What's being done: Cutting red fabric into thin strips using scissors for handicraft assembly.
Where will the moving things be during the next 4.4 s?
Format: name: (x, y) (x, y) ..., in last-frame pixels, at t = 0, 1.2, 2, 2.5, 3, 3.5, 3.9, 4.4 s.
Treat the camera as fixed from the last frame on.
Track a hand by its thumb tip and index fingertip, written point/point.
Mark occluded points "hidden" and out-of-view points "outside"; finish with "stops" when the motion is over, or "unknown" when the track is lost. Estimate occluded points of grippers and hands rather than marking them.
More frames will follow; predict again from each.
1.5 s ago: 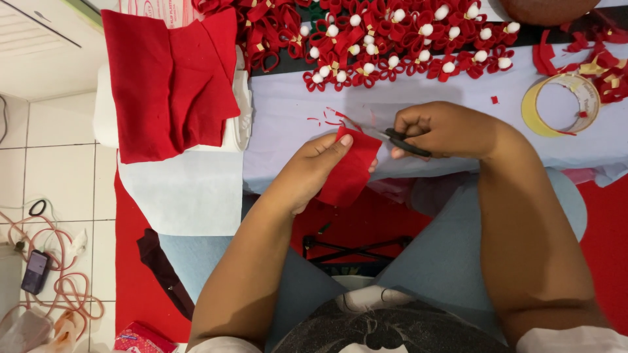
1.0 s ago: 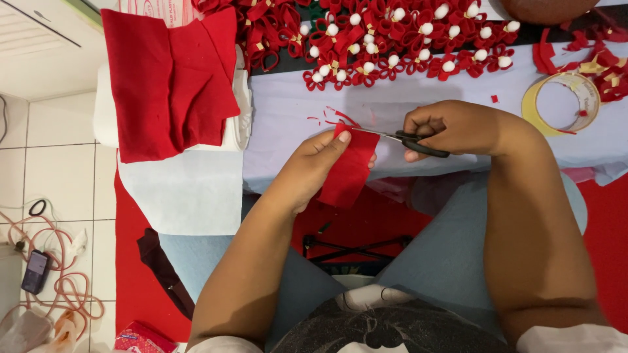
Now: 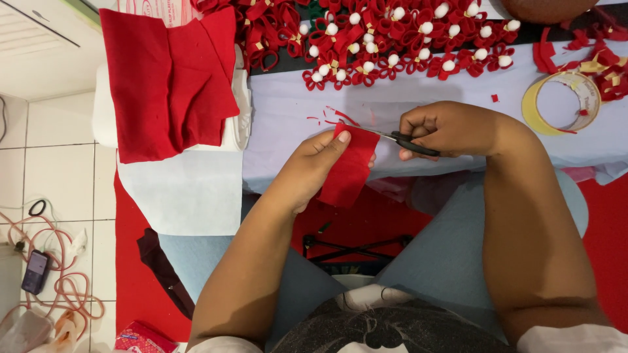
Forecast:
left hand: (344, 135)/(362, 149) (341, 133)/(359, 145) (341, 140)/(350, 131) (345, 139)/(357, 143) (345, 140)/(356, 140) (346, 140)/(355, 145) stops
right hand: (403, 155)/(410, 156) (406, 148)/(415, 149) (409, 158)/(415, 154) stops

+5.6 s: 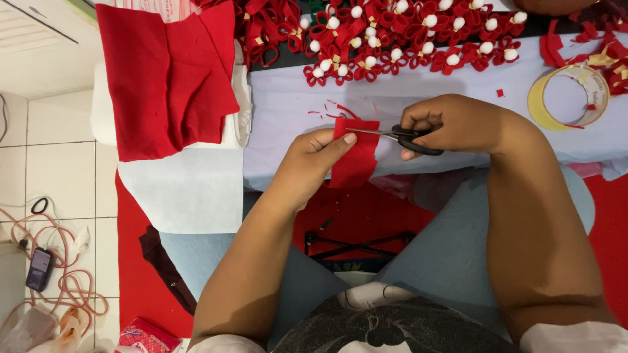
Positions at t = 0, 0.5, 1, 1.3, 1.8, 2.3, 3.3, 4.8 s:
black-handled scissors: (397, 135) (397, 135) (392, 138) (392, 134) (393, 134) (391, 133) (381, 98) (380, 90)
small red fabric piece: (355, 155) (355, 155) (357, 158) (358, 156) (358, 157) (358, 159) (279, 151) (340, 163)
thin red fabric strip: hidden hidden hidden hidden hidden (357, 121) (345, 119) (332, 115)
left hand: (348, 139)/(359, 147) (348, 139)/(358, 149) (349, 140)/(360, 145) (342, 137)/(355, 138) (340, 137)/(357, 138) (343, 135)/(359, 146) (269, 100)/(285, 106) (350, 130)/(345, 127)
right hand: (408, 156)/(406, 150) (407, 155)/(406, 150) (397, 159)/(399, 148) (398, 154)/(401, 145) (400, 154)/(403, 146) (397, 154)/(398, 145) (373, 124)/(379, 88) (359, 118)/(380, 83)

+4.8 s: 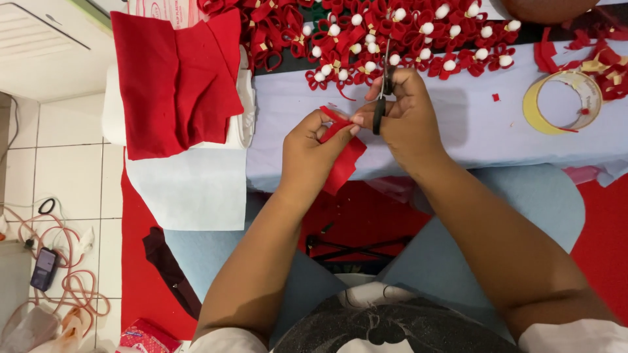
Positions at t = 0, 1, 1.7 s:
black-handled scissors: (382, 92) (386, 94) (369, 111)
left hand: (352, 130)/(347, 127) (333, 122)/(337, 128) (340, 125)/(344, 132)
right hand: (361, 120)/(382, 86) (355, 124)/(381, 89) (357, 135)/(372, 96)

